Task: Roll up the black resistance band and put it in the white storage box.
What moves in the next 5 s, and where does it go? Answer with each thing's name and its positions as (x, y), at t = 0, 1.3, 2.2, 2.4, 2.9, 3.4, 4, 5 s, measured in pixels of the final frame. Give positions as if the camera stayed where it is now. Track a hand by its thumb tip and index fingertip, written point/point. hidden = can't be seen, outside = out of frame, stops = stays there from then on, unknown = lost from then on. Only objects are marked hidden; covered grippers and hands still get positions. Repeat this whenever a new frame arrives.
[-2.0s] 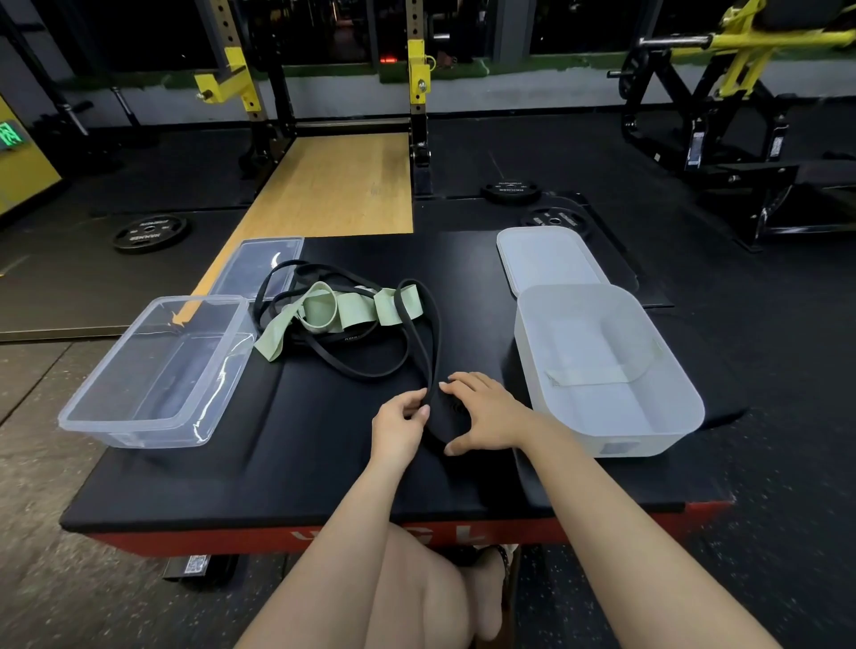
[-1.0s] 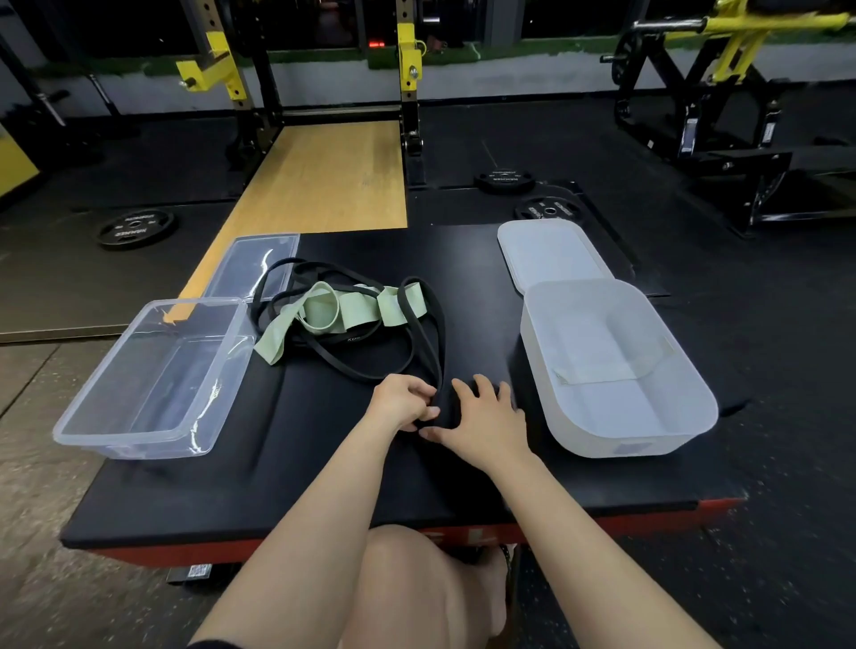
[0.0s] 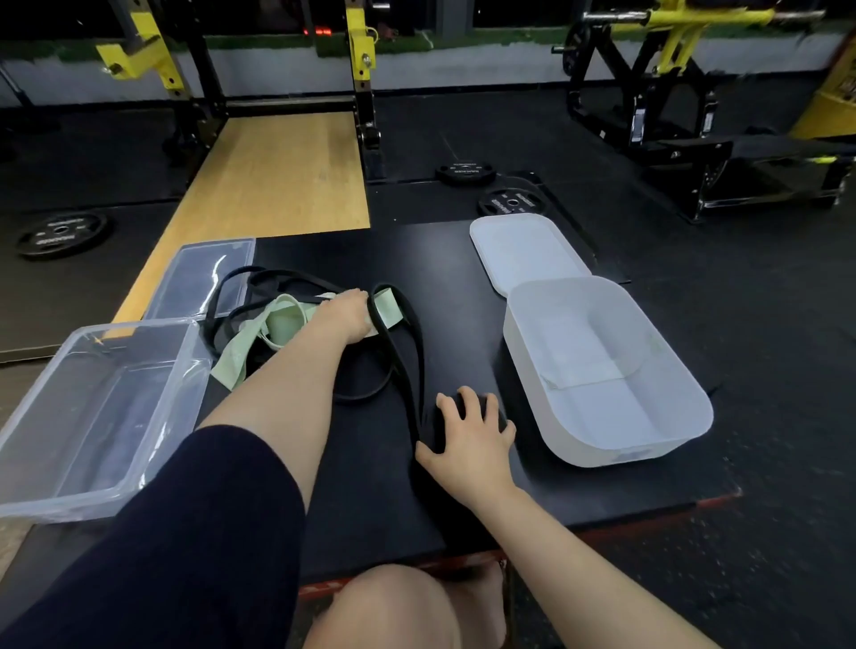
wide black resistance band: (423, 399) (416, 404) (422, 393) (428, 392) (430, 389) (427, 392) (435, 402) (434, 415)
green resistance band: (265, 331) (270, 358) (265, 339) stops
bunch of green resistance bands: (374, 310) (315, 317) (337, 332) stops
thin black resistance band: (274, 301) (294, 350) stops
left hand: (363, 318)/(362, 304) (278, 316)/(274, 287) (338, 274)/(342, 267) (385, 267)/(381, 266) (417, 328)/(406, 303) (410, 375)/(398, 375) (421, 429)/(413, 417) (419, 436)/(411, 421)
right hand: (418, 438)/(441, 394) (418, 440)/(442, 392) (417, 439)/(440, 394) (417, 440)/(440, 394) (419, 440)/(442, 393) (418, 441)/(441, 391) (421, 461)/(431, 404) (419, 468)/(457, 385)

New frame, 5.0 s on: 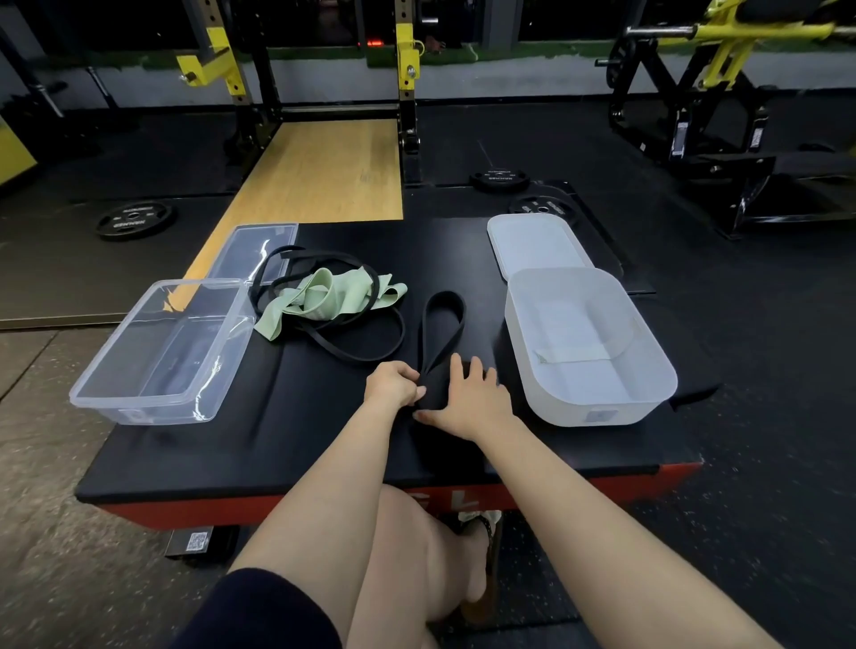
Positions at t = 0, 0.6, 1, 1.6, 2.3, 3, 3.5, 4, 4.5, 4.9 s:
right hand: (417, 411)/(456, 349) (417, 403)/(448, 353) (425, 421)/(437, 361) (437, 426)/(432, 354) (420, 410)/(443, 351) (438, 428)/(430, 356) (420, 398)/(455, 353) (430, 416)/(443, 356) (440, 427)/(437, 361) (420, 405)/(462, 352)

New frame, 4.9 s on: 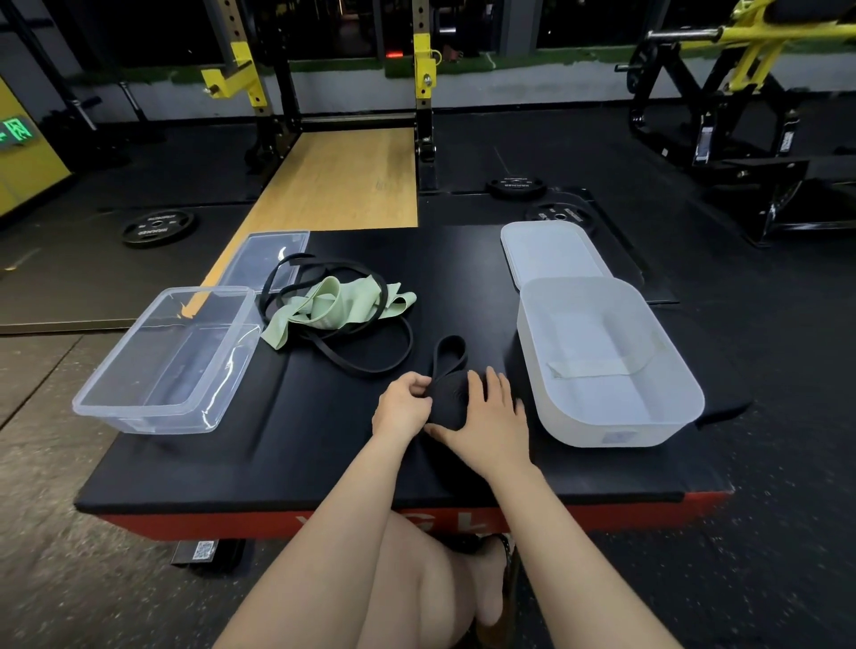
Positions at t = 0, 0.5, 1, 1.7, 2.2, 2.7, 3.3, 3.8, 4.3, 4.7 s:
right hand: (426, 420)/(471, 365) (428, 417)/(461, 363) (437, 439)/(446, 369) (442, 439)/(466, 365) (432, 418)/(459, 367) (440, 440)/(448, 377) (440, 438)/(470, 362) (439, 436)/(490, 370) (451, 445)/(481, 367) (456, 448)/(485, 369)

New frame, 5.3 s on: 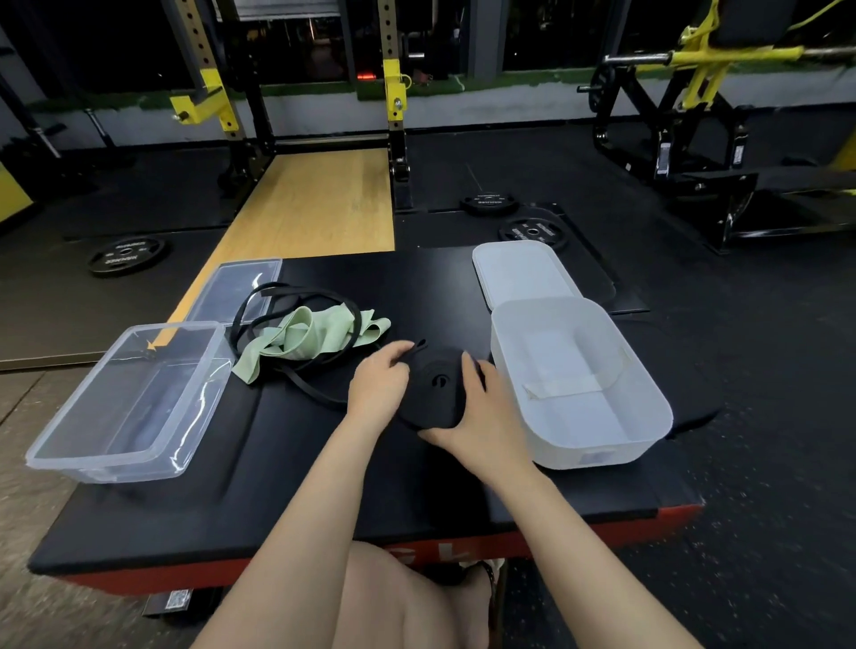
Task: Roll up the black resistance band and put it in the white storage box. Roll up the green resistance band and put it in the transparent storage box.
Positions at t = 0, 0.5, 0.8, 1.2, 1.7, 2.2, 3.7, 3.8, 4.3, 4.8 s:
wide black resistance band: (433, 387) (541, 337) (553, 349) (546, 357) (550, 355) (543, 353) (556, 355) stops
green resistance band: (282, 339) (282, 339) (282, 339) (282, 339) (282, 339) (282, 339) (301, 339) (302, 345) (292, 342) (300, 371)
left hand: (398, 369)/(414, 340) (505, 316)/(530, 300) (526, 325)/(541, 329) (526, 334)/(536, 332) (511, 345)/(519, 341) (489, 340)/(492, 312) (271, 340)/(280, 343) (280, 338)/(287, 338) (272, 325)/(280, 328) (248, 346)/(255, 337)
right hand: (415, 424)/(458, 345) (523, 364)/(563, 314) (537, 374)/(580, 334) (531, 379)/(575, 342) (527, 378)/(581, 339) (529, 360)/(560, 316) (295, 360)/(294, 326) (296, 358)/(297, 320) (283, 346)/(292, 340) (282, 331)/(276, 332)

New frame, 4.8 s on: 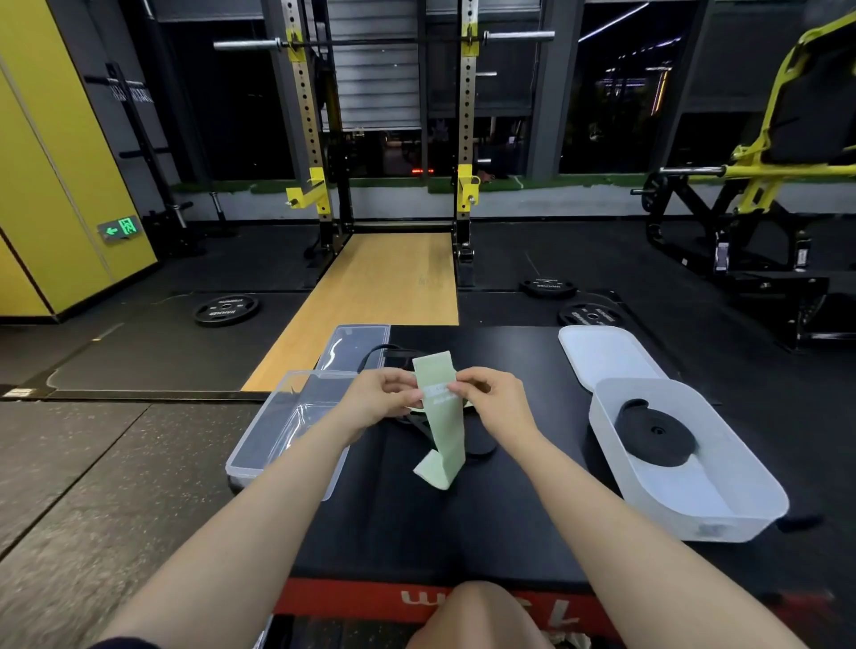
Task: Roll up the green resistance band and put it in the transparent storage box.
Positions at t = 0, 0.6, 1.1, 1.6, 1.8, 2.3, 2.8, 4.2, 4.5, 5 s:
green resistance band: (444, 419) (506, 429) (535, 448) (532, 432) (539, 440) (540, 451) (541, 457) (545, 459) (541, 469) (546, 480)
left hand: (423, 393)/(424, 387) (479, 365)/(483, 354) (518, 385)/(518, 378) (512, 367)/(511, 362) (510, 381)/(510, 374) (515, 376)/(518, 371) (517, 405)/(514, 384) (542, 520)/(538, 523) (545, 531)/(544, 531) (554, 541)/(555, 546)
right hand: (451, 384)/(448, 384) (516, 363)/(518, 361) (558, 385)/(559, 385) (546, 368)/(542, 367) (540, 376)/(534, 375) (542, 378)/(537, 377) (541, 406)/(541, 394) (561, 527)/(556, 526) (567, 538)/(559, 534) (575, 553)/(573, 557)

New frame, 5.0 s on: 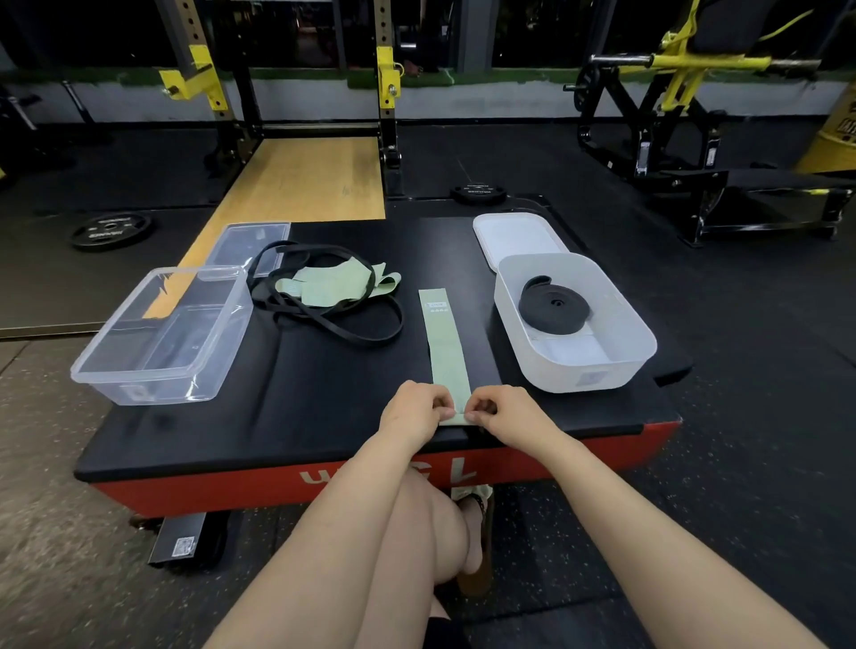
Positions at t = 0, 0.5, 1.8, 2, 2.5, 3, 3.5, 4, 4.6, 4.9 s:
left hand: (450, 408)/(451, 413) (446, 411)/(449, 412) (445, 403)/(445, 402) (446, 406)/(446, 402) (443, 403)/(443, 406) (444, 394)/(448, 390) (440, 396)/(443, 390) (446, 410)/(446, 407) stops
right hand: (468, 415)/(467, 419) (467, 416)/(466, 419) (464, 407)/(465, 408) (464, 406)/(468, 407) (462, 404)/(463, 404) (463, 390)/(462, 392) (463, 400)/(460, 391) (466, 409)/(462, 400) (462, 406)/(464, 405) (464, 398)/(463, 401)

